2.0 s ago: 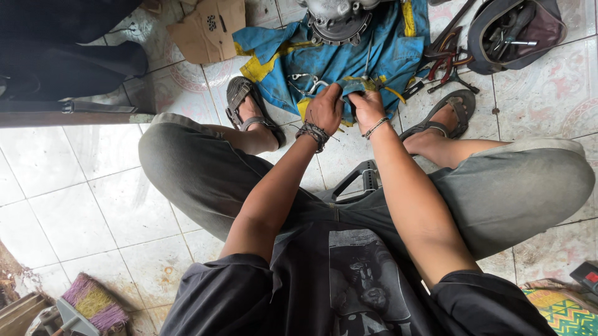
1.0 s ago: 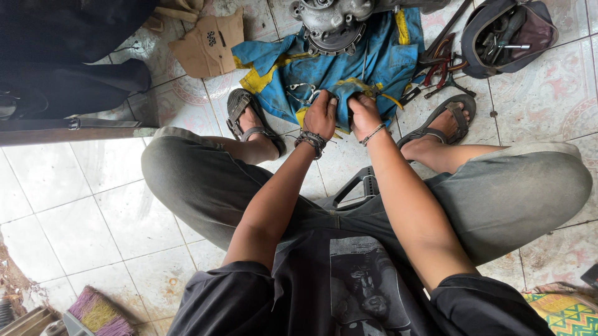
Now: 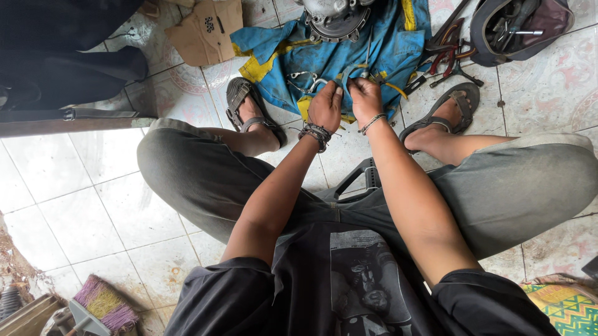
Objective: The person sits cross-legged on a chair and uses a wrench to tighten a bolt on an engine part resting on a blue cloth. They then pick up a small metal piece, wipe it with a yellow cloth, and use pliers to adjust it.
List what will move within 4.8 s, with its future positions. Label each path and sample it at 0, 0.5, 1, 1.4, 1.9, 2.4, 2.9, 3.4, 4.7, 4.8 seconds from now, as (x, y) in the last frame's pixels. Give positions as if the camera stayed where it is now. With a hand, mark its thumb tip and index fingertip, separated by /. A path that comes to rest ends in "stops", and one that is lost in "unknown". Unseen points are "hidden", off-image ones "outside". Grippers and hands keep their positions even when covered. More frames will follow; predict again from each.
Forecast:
small metal piece: (337, 85) (334, 87) hidden hidden hidden hidden (342, 93) (341, 87) (325, 82) (326, 83)
left hand: (343, 86)/(342, 80) (342, 86)/(338, 80) (343, 87)/(336, 78) (349, 91)/(343, 95) (351, 93)/(345, 95) (352, 97)/(346, 96) (347, 94)/(342, 93) (345, 90)/(343, 89) (329, 83)/(329, 84) (328, 83)/(329, 84)
right hand: (341, 74)/(338, 86) (334, 80)/(336, 83) (341, 78)/(339, 84) (351, 80)/(346, 84) (350, 77)/(345, 83) (347, 75)/(349, 88) (343, 81)/(341, 83) (348, 75)/(345, 79) (359, 80)/(356, 80) (363, 78)/(355, 75)

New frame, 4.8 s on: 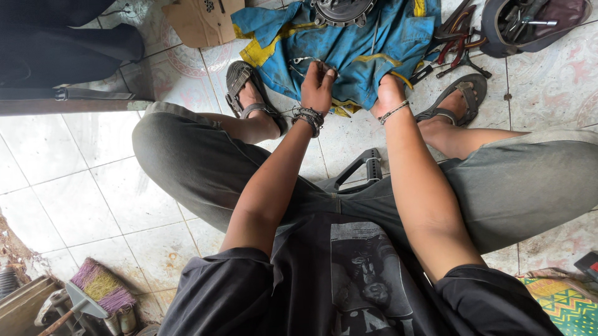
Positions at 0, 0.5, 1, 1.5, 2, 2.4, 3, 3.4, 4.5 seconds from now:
left hand: (331, 68)/(333, 69) (343, 80)/(337, 81) (336, 66)/(334, 68) (345, 64)/(343, 65) (349, 70)/(348, 68) (347, 74)/(346, 71) (344, 77)/(345, 74) (345, 76)/(347, 74) (340, 76)/(339, 78)
right hand: (368, 63)/(360, 60) (389, 51)/(364, 55) (365, 61)/(359, 60) (351, 79)/(346, 61) (346, 73)/(343, 64) (356, 71)/(345, 63) (346, 70)/(343, 63) (341, 67)/(337, 67) (345, 67)/(341, 63)

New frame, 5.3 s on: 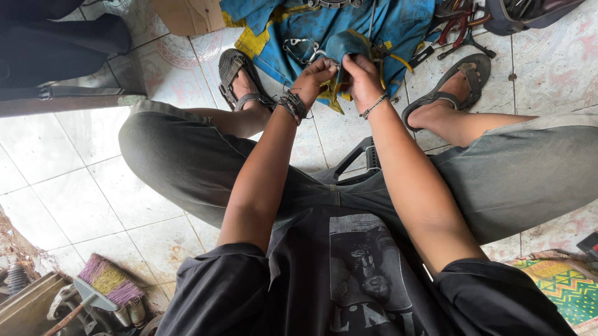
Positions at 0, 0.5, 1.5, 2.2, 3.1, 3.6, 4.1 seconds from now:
blue and yellow cloth: (330, 31) (332, 33) (337, 24) (342, 21) stops
small metal piece: (335, 64) (324, 62) (336, 23) outside outside outside outside
yellow-handled pliers: (395, 57) (395, 57) (399, 30) outside outside outside outside
left hand: (343, 68)/(343, 69) (330, 58)/(328, 60) (339, 18)/(340, 14) outside outside outside outside
right hand: (342, 55)/(339, 58) (355, 70)/(353, 71) (394, 42)/(396, 38) outside outside outside outside

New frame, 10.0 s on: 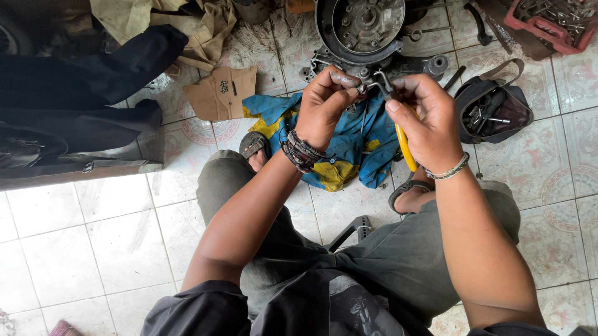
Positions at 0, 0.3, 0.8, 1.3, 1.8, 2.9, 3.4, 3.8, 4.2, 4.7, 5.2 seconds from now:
right hand: (393, 106)/(395, 92) (388, 110)/(390, 97) (394, 105)/(395, 93) (393, 106)/(396, 92) (391, 105)/(394, 94) (392, 105)/(394, 94) (389, 106)/(393, 94) (386, 106)/(391, 96) (383, 109)/(388, 97) (386, 107)/(390, 94) (380, 111)/(384, 100)

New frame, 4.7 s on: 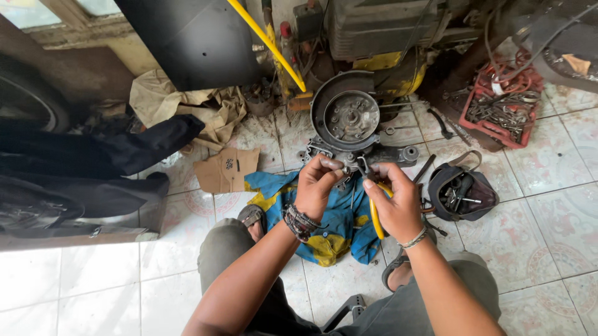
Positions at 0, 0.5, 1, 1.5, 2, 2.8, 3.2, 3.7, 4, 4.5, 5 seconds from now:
small metal piece: (347, 170) (347, 168) (347, 169) (345, 168) (348, 170) (346, 169) (348, 169) (347, 168) (348, 168) (349, 168) (336, 187)
left hand: (340, 177)/(336, 174) (341, 177)/(337, 174) (340, 176)/(337, 175) (339, 175)/(335, 173) (341, 175)/(338, 174) (340, 175)/(336, 173) (341, 175)/(336, 173) (341, 175)/(335, 175) (342, 176)/(336, 174) (341, 175)/(336, 173) (337, 193)/(335, 192)
right hand: (369, 186)/(372, 175) (365, 189)/(367, 180) (366, 185)/(369, 177) (364, 189)/(365, 180) (370, 187)/(371, 177) (367, 189)/(368, 179) (366, 190)/(367, 180) (368, 189)/(370, 178) (368, 188)/(369, 179) (376, 183)/(377, 174) (365, 195)/(372, 191)

